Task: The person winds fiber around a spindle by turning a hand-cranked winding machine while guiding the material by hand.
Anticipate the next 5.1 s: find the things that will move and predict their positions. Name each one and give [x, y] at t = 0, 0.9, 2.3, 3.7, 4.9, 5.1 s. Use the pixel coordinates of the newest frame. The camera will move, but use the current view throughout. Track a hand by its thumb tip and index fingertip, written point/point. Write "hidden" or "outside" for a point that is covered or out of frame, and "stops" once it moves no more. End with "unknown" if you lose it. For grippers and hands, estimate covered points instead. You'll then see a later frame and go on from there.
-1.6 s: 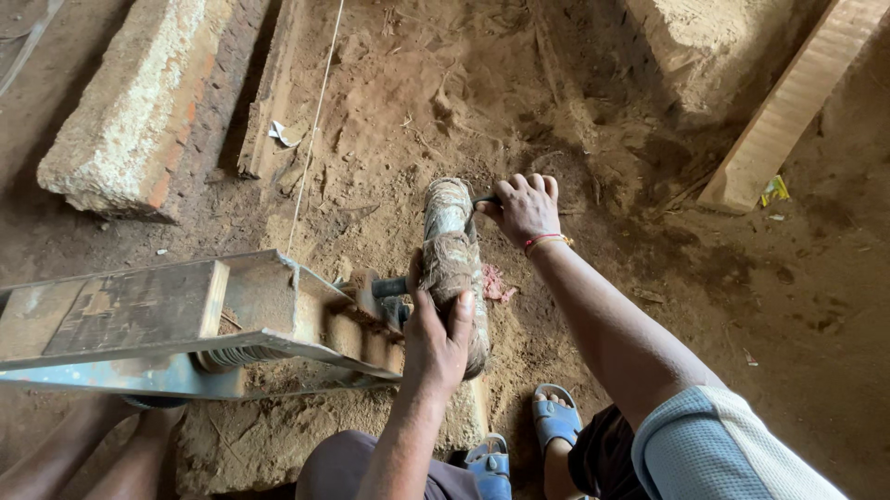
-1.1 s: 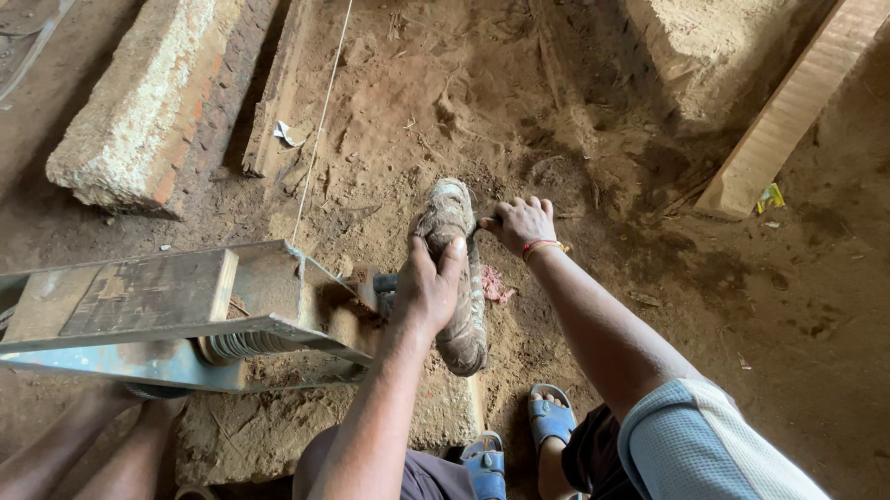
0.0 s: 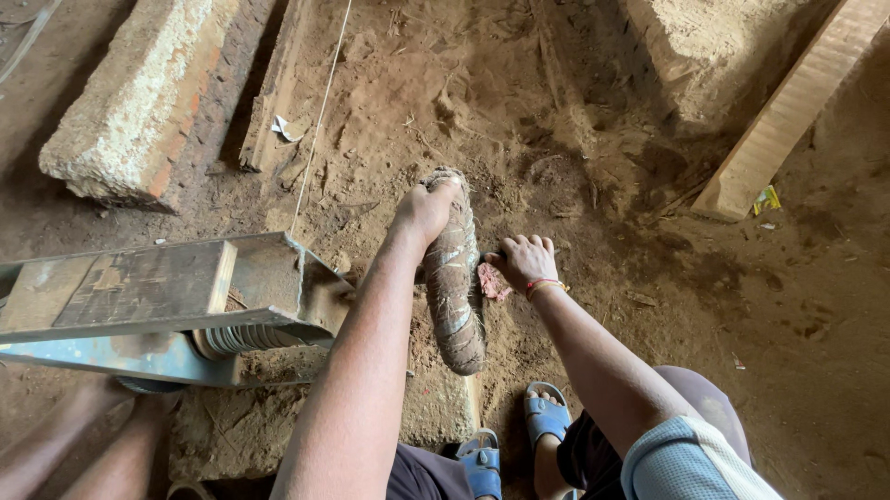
left hand: [453, 183]/[440, 196] [474, 304]/[423, 250] [460, 275]/[417, 211] [456, 230]/[414, 172] [463, 212]/[453, 201] [466, 211]/[456, 199]
right hand: [485, 255]/[504, 253] [488, 285]/[505, 283] [488, 332]/[507, 332] [494, 362]/[517, 355] [499, 369]/[509, 346] [469, 369]/[498, 300]

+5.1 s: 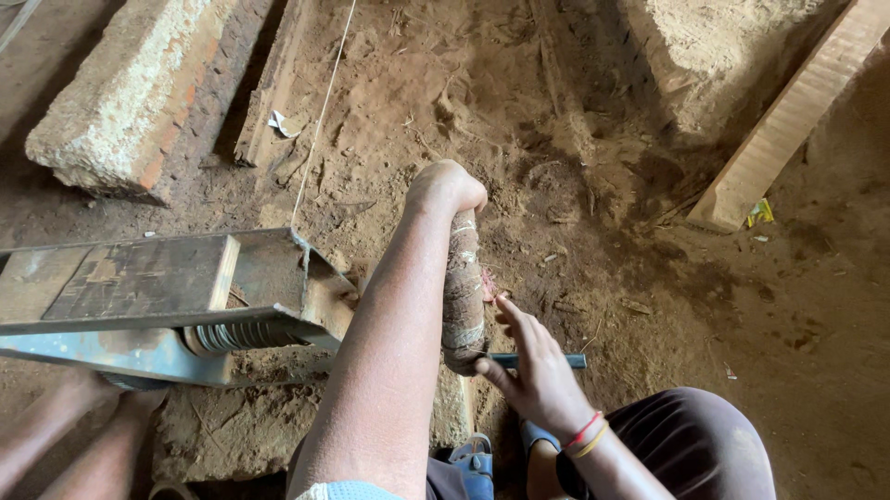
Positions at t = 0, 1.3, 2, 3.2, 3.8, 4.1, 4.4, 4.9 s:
left hand: [471, 208]/[460, 196] [405, 277]/[418, 271] [498, 381]/[454, 309] [456, 390]/[460, 312] [449, 367]/[464, 302] [449, 362]/[465, 303] [445, 351]/[471, 306] [433, 346]/[460, 304]
right hand: [475, 366]/[504, 297] [441, 306]/[474, 221] [440, 281]/[469, 198] [441, 212]/[459, 174] [444, 201]/[457, 200] [448, 200]/[478, 190] [492, 234]/[520, 239] [484, 196]/[512, 201]

